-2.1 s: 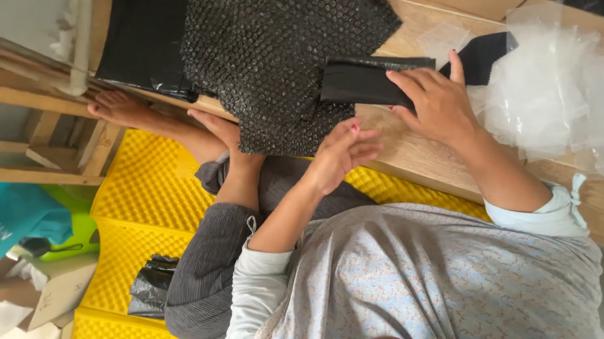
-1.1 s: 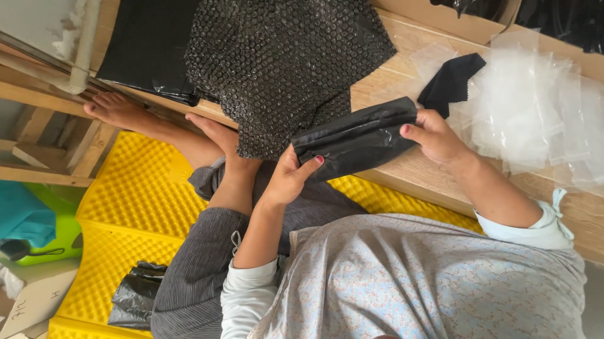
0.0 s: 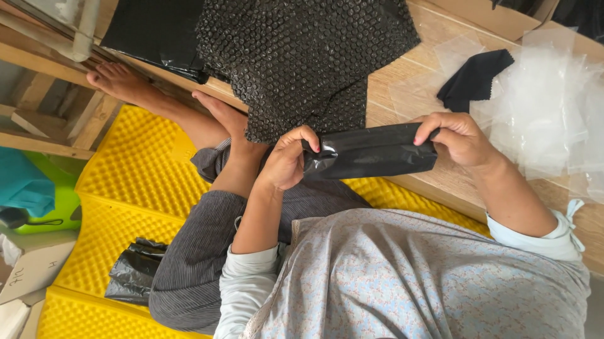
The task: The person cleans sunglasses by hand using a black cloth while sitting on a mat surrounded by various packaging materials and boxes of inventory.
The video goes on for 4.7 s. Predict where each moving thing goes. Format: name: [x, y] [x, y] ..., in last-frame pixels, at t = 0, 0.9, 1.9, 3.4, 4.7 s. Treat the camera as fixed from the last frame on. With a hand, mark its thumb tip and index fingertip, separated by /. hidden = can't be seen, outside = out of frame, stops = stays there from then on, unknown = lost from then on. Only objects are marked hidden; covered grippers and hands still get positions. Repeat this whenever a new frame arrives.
black plastic mailer package: [370, 151] [364, 172] [448, 264] [113, 294] [224, 120]
left hand: [314, 138]/[317, 147] [330, 165]/[318, 154] [417, 244]/[400, 215] [166, 302]/[168, 299] [224, 122]/[205, 101]
right hand: [424, 133]/[417, 142] [405, 165]/[378, 152] [454, 230]/[498, 155] [96, 288]/[73, 279] [250, 89]/[246, 72]

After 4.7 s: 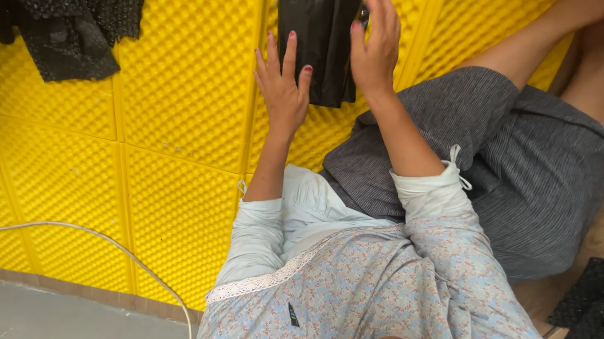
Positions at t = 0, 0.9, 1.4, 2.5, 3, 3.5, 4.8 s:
black plastic mailer package: [342, 47] [263, 63] [145, 261] stops
black cleaning cloth: [535, 59] [535, 59] [535, 59] [481, 82] [518, 88] [555, 80] [502, 35]
left hand: [309, 66]/[293, 37] [251, 100]/[241, 79] [217, 228]/[195, 217] [460, 114]/[471, 98] [530, 63]/[535, 60] [539, 66]/[541, 44] outside
right hand: [358, 22]/outside [257, 104]/[243, 76] [249, 240]/[232, 236] [481, 91]/[482, 94] [540, 78]/[545, 83] [602, 53]/[601, 55] [514, 18]/[517, 15]

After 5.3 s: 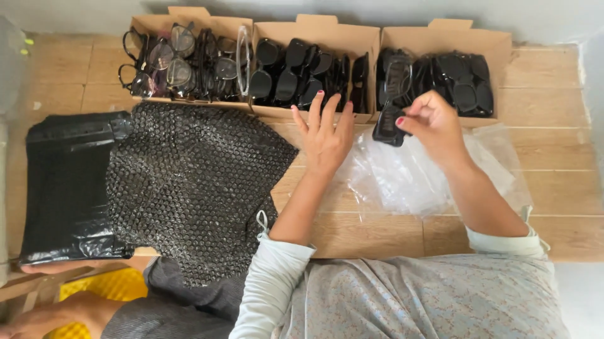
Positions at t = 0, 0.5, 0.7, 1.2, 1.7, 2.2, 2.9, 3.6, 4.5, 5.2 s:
black cleaning cloth: [387, 130] [397, 158] [447, 130] [441, 171] [370, 258] [272, 314] [233, 260] [234, 266] [233, 284] [263, 282]
black sunglasses with brown lenses: [395, 92] [391, 127] [375, 129] [378, 179] [346, 249] [285, 252] [257, 229] [240, 244] [252, 250] [259, 266]
left hand: [351, 110]/[350, 107] [367, 153]/[366, 148] [356, 157]/[358, 156] [362, 198]/[360, 193] [333, 256]/[332, 248] [260, 269]/[263, 265] [256, 266]/[237, 247] [245, 274]/[226, 271] [259, 282]/[222, 264] [265, 295]/[255, 279]
right hand: [399, 120]/[413, 111] [398, 154]/[409, 136] [470, 121]/[484, 115] [415, 203]/[400, 190] [368, 271]/[349, 269] [294, 297]/[270, 306] [247, 268]/[234, 270] [256, 263]/[243, 257] [247, 278]/[246, 275] [264, 269]/[273, 260]

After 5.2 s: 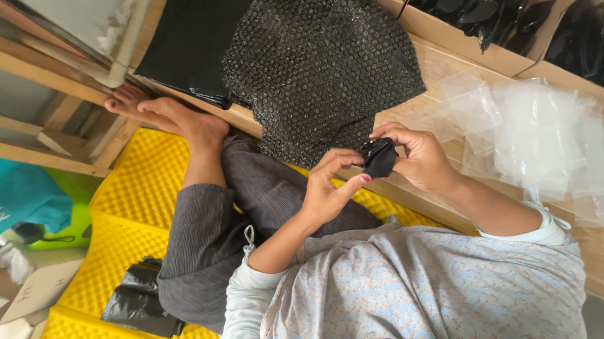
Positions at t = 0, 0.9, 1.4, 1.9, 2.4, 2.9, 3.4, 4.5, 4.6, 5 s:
black cleaning cloth: [380, 158] [446, 164] [445, 159] [412, 118] [389, 110] [408, 111] [361, 153] [390, 118] [390, 114] [404, 111]
black sunglasses with brown lenses: [370, 151] [434, 153] [432, 152] [400, 138] [364, 110] [375, 112] [391, 119] [370, 123] [370, 123] [375, 129]
left hand: [368, 177]/[363, 160] [423, 177]/[418, 164] [421, 160]/[444, 133] [385, 143]/[379, 123] [359, 121]/[350, 122] [370, 129]/[352, 136] [378, 150]/[359, 149] [360, 135]/[344, 148] [361, 135]/[344, 146] [365, 142]/[348, 150]
right hand: [370, 158]/[382, 154] [436, 162]/[442, 145] [437, 154]/[435, 146] [426, 99]/[431, 108] [391, 140]/[371, 102] [396, 150]/[399, 83] [365, 202]/[350, 149] [398, 168]/[392, 106] [393, 169]/[390, 104] [403, 136]/[392, 104]

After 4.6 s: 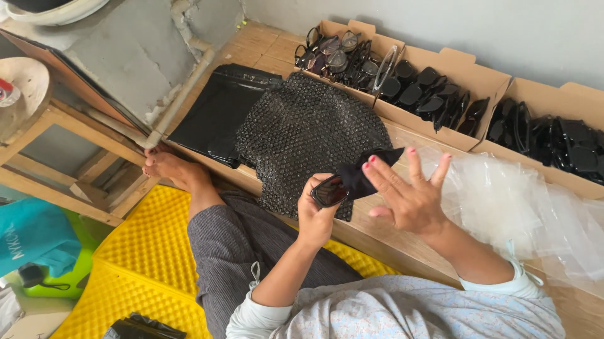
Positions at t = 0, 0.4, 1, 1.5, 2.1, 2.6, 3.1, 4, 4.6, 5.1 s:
black cleaning cloth: [364, 174] [374, 172] [402, 167] [353, 186] [364, 185] [355, 203] [435, 173] [384, 178] [378, 191] [390, 178]
black sunglasses with brown lenses: [349, 181] [354, 186] [386, 183] [365, 179] [362, 187] [379, 191] [357, 157] [379, 166] [371, 164] [365, 162]
left hand: [343, 190]/[329, 199] [347, 197]/[333, 202] [350, 214]/[356, 214] [341, 199]/[345, 200] [343, 207]/[344, 210] [344, 197]/[349, 207] [331, 189]/[336, 191] [348, 197]/[352, 201] [342, 194]/[338, 191] [361, 207]/[351, 197]
right hand: [369, 218]/[364, 167] [375, 192]/[365, 167] [415, 157]/[410, 160] [361, 215]/[338, 201] [366, 224]/[352, 184] [362, 213]/[348, 202] [437, 151]/[431, 143] [391, 190]/[376, 174] [390, 195]/[366, 181] [374, 186]/[366, 175]

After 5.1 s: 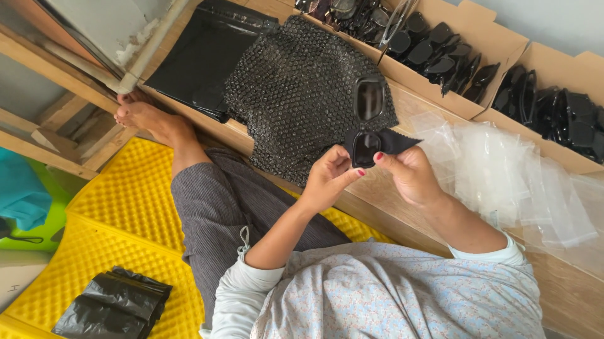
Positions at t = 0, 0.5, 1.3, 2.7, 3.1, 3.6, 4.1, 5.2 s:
black cleaning cloth: [394, 143] [369, 160] [390, 156] [383, 159] [363, 161] [379, 176] [352, 170] [372, 155]
black sunglasses with brown lenses: [368, 125] [345, 146] [362, 169] [371, 165] [351, 159] [320, 147] [325, 146] [357, 173]
left hand: [358, 173]/[349, 162] [340, 154]/[341, 150] [363, 176]/[358, 177] [365, 178]/[359, 174] [345, 162]/[351, 161] [321, 144]/[327, 142] [325, 153]/[330, 153] [353, 174]/[357, 176]
right hand: [376, 151]/[368, 139] [362, 160]/[368, 163] [412, 167]/[370, 139] [369, 149]/[379, 145] [366, 152]/[365, 146] [389, 170]/[380, 171] [354, 161]/[340, 141] [393, 164]/[374, 151]

